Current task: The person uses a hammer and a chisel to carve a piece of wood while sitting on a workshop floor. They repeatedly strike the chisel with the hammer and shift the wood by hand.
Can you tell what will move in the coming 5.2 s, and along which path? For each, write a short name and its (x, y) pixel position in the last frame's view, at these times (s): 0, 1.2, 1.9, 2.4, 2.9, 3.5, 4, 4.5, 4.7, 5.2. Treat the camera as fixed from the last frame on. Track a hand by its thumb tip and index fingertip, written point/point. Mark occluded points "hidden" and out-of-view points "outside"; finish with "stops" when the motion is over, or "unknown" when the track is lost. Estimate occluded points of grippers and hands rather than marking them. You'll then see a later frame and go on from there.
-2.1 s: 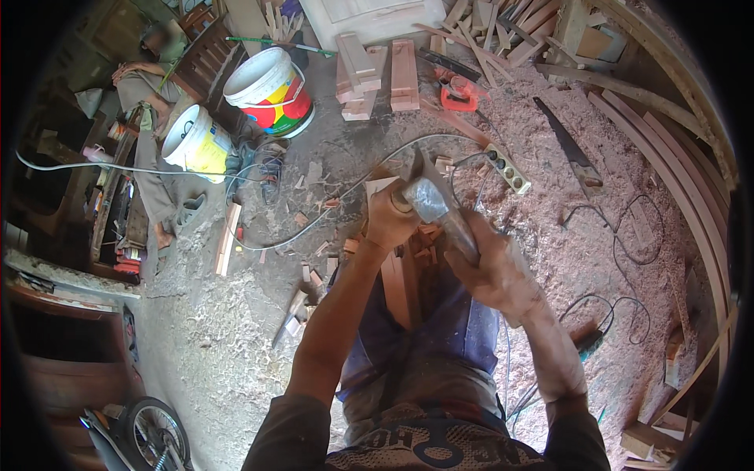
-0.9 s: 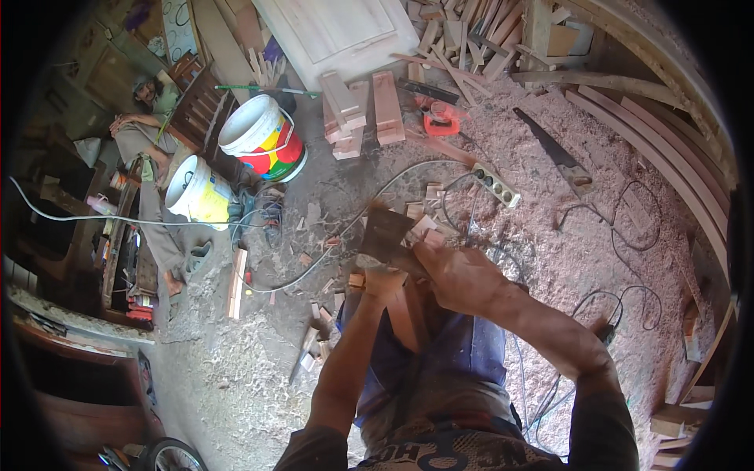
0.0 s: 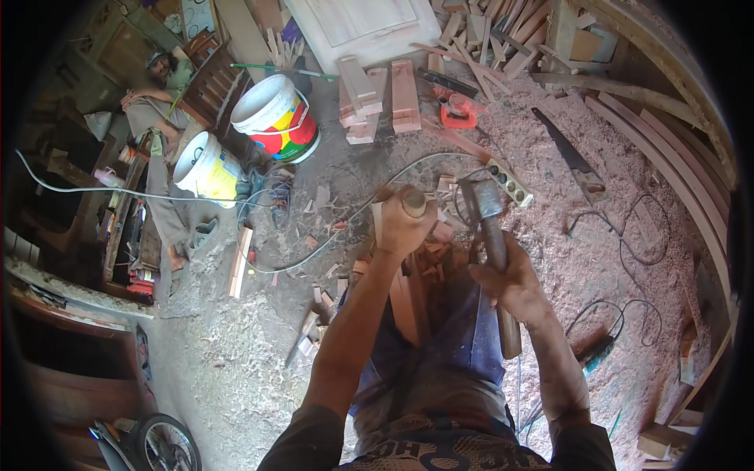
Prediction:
hatchet-style hammer with wooden handle: (491, 235) (413, 211) (414, 228) (436, 240) (476, 231) (417, 210) (412, 214) (510, 288) (534, 306) (525, 325)
wide chisel with round wooden handle: (412, 206) hidden (386, 241) (414, 268) (412, 214) (400, 223) (391, 230) (392, 238) (407, 233) (297, 255)
left hand: (433, 204)/(422, 203) (422, 234)/(417, 219) (413, 238)/(409, 226) (428, 252)/(423, 248) (430, 212)/(423, 207) (424, 218)/(423, 205) (422, 229)/(417, 216) (419, 231)/(407, 224) (419, 235)/(412, 219) (312, 237)/(304, 231)
right hand: (475, 270)/(480, 243) (441, 255)/(439, 221) (442, 264)/(440, 236) (456, 275)/(457, 251) (476, 268)/(482, 245) (456, 253)/(453, 218) (440, 255)/(438, 226) (507, 312)/(516, 295) (523, 328)/(537, 310) (554, 215)/(565, 202)

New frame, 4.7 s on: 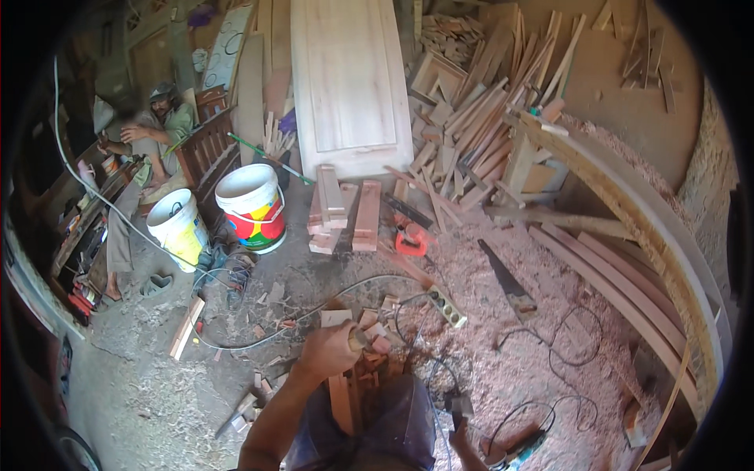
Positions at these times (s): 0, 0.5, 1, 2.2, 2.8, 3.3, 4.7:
wide chisel with round wooden handle: (351, 341) (250, 341) (228, 313) (243, 322) (339, 326) (241, 346) (397, 385)
left hand: (361, 345)/(357, 331) (267, 330)/(260, 322) (244, 300)/(240, 289) (269, 314)/(262, 296) (357, 327)/(349, 309) (269, 337)/(264, 321) (356, 390)/(347, 367)
right hand: (449, 431)/(462, 415) (477, 334)/(487, 324) (484, 267)/(483, 264) (433, 304)/(437, 305) (416, 358)/(417, 335) (491, 293)/(493, 288) (403, 399)/(409, 394)

